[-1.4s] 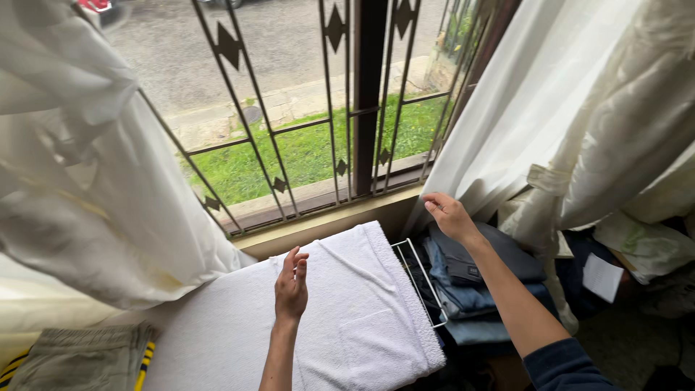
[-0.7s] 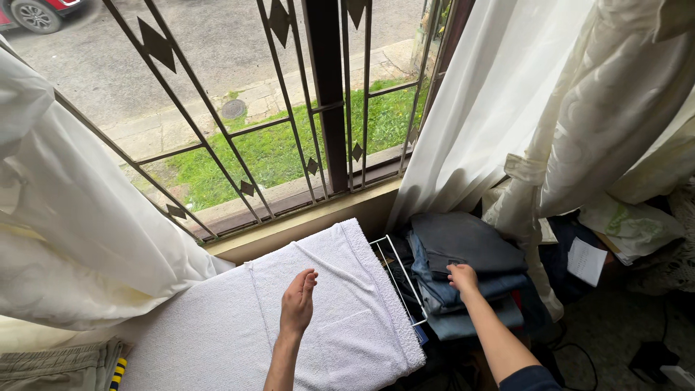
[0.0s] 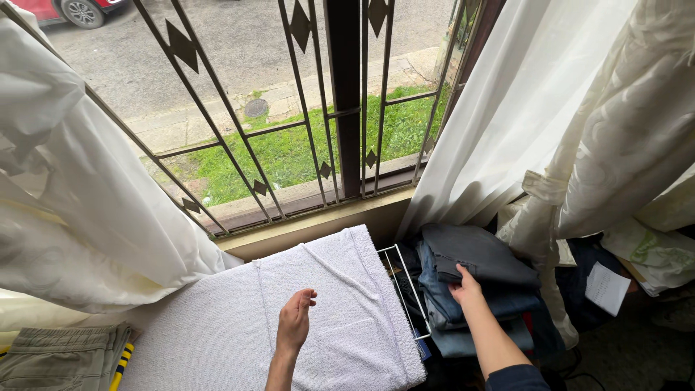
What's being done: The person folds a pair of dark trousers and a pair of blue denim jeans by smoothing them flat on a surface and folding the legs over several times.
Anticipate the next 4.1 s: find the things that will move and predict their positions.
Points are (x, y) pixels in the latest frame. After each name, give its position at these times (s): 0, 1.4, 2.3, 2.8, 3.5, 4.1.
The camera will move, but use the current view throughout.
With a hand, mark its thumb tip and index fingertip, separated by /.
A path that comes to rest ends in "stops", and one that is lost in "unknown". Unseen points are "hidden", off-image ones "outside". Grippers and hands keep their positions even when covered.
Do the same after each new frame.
dark grey cargo trousers: (476, 255) (438, 198) (345, 215) (321, 231) (322, 226) (332, 236)
left hand: (306, 291)/(317, 294) (357, 273)/(315, 225) (326, 248)/(320, 248) (303, 235)/(298, 234) (294, 244)/(289, 238) (279, 251)/(284, 253)
right hand: (456, 263)/(462, 266) (432, 174)/(439, 171) (344, 197)/(339, 203) (344, 280)/(342, 277) (374, 212)/(372, 204) (387, 189)/(406, 185)

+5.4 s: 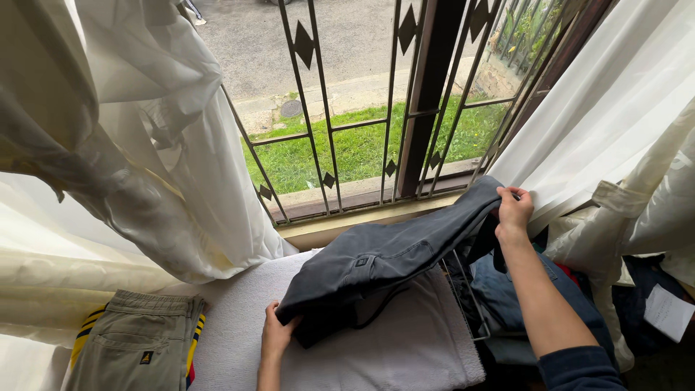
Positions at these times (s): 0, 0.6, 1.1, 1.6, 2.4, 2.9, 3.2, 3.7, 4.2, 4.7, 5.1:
dark grey cargo trousers: (391, 252) (389, 243) (396, 239) (395, 243) (385, 219) (380, 219) (375, 220) (380, 264) (385, 274) stops
left hand: (302, 315)/(278, 302) (304, 312)/(292, 311) (309, 312)/(301, 308) (269, 293)/(271, 282) (231, 247)/(239, 242) (230, 238)/(242, 233) (237, 244)/(244, 241) (268, 310)/(271, 315) (274, 349)/(276, 359) (264, 306)/(257, 319) (253, 304)/(249, 315)
right hand: (500, 186)/(509, 189) (504, 167)/(513, 171) (514, 147)/(520, 150) (547, 140)/(554, 142) (531, 154)/(539, 155) (515, 168)/(522, 169) (512, 176)/(518, 177) (513, 231)/(518, 232) (514, 266)/(519, 262) (422, 302)/(419, 286) (417, 300)/(411, 307)

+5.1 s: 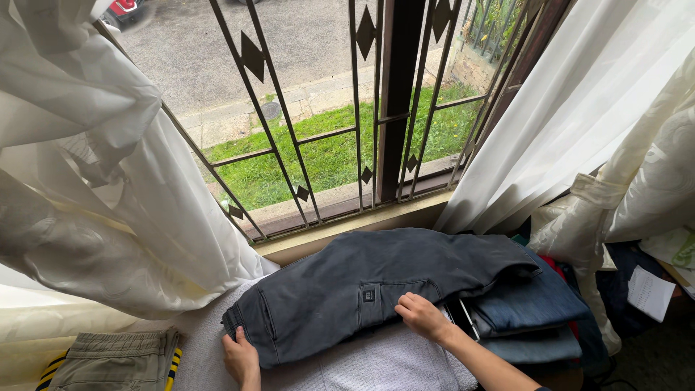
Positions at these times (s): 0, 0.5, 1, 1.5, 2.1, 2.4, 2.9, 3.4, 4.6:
left hand: (238, 326)/(234, 338) (244, 311)/(242, 334) (261, 313)/(245, 308) (235, 316)/(213, 320) (331, 289)/(331, 275) (348, 294)/(348, 276) (353, 294)/(341, 274) stops
right hand: (407, 306)/(402, 314) (406, 323)/(397, 316) (403, 318)/(400, 317) (389, 323)/(393, 330) (357, 290)/(357, 276) (349, 294)/(352, 269) (354, 288)/(359, 260) (383, 267)/(392, 242) (459, 283)/(461, 298)

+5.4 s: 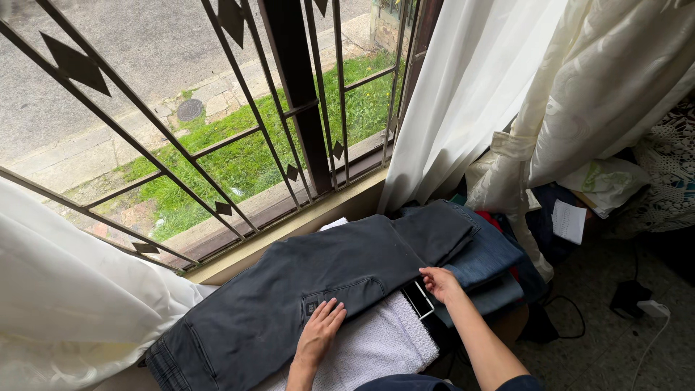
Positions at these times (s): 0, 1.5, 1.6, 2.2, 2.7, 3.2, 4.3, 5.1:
dark grey cargo trousers: (320, 282) (321, 282) (321, 282) (321, 280) (324, 276) (338, 273) (358, 270) (349, 264)
left hand: (336, 319)/(346, 310) (343, 327)/(345, 318) (343, 328)/(346, 317) (341, 327)/(344, 318) (341, 328)/(344, 319) (341, 327)/(343, 320) (404, 210)/(403, 201) (419, 172)/(419, 185)
right hand: (418, 270)/(424, 270) (425, 256)/(423, 251) (427, 246)/(424, 245) (457, 216)/(448, 218) (470, 198)/(468, 199) (485, 186)/(482, 188) (466, 181)/(472, 173) (447, 185)/(440, 172)

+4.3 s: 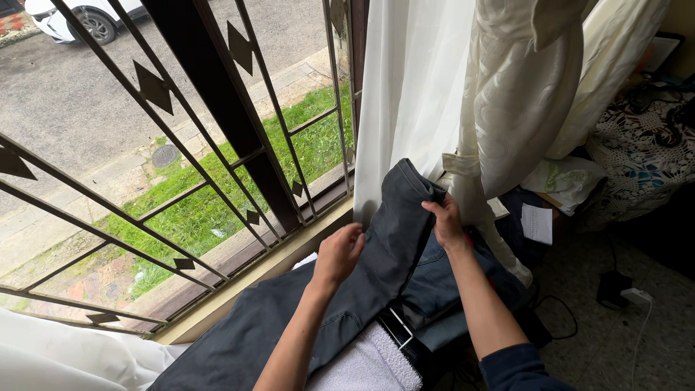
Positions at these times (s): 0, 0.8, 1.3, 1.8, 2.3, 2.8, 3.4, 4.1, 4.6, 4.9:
dark grey cargo trousers: (320, 304) (306, 300) (302, 300) (303, 304) (299, 304) (297, 305) (293, 314) (279, 326) (275, 323) (273, 326)
left hand: (363, 236)/(362, 227) (373, 196)/(377, 208) (384, 189)/(382, 205) (376, 200)/(371, 210) (380, 192)/(376, 201) (381, 194)/(377, 205) (344, 224)/(343, 233) (312, 276)/(313, 287) (312, 298)/(300, 294) (323, 300)/(319, 280)
right hand: (421, 199)/(425, 191) (400, 206)/(393, 194) (385, 213)/(384, 194) (374, 243)/(385, 212) (387, 272)/(382, 271) (372, 239)/(375, 241) (374, 274)/(380, 259) (362, 281)/(358, 279) (331, 291)/(327, 276) (330, 294)/(325, 275)

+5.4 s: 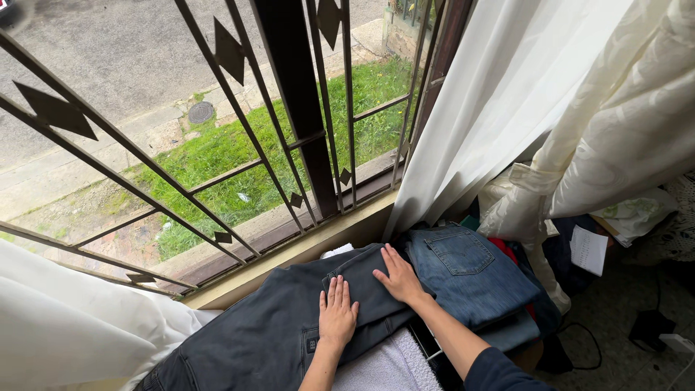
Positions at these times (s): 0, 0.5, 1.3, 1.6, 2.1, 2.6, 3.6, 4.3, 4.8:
left hand: (358, 302)/(346, 280) (359, 302)/(346, 280) (357, 304)/(346, 281) (356, 304)/(346, 282) (355, 304)/(346, 282) (354, 304)/(346, 282) (356, 305)/(347, 283) (317, 314)/(301, 295) outside
right hand: (373, 270)/(382, 247) (399, 251)/(399, 267) (405, 251)/(401, 261) (405, 242)/(402, 249) (399, 245)/(396, 257) (403, 242)/(398, 259) (411, 242)/(407, 246) (414, 249)/(412, 259) (420, 244)/(432, 260)

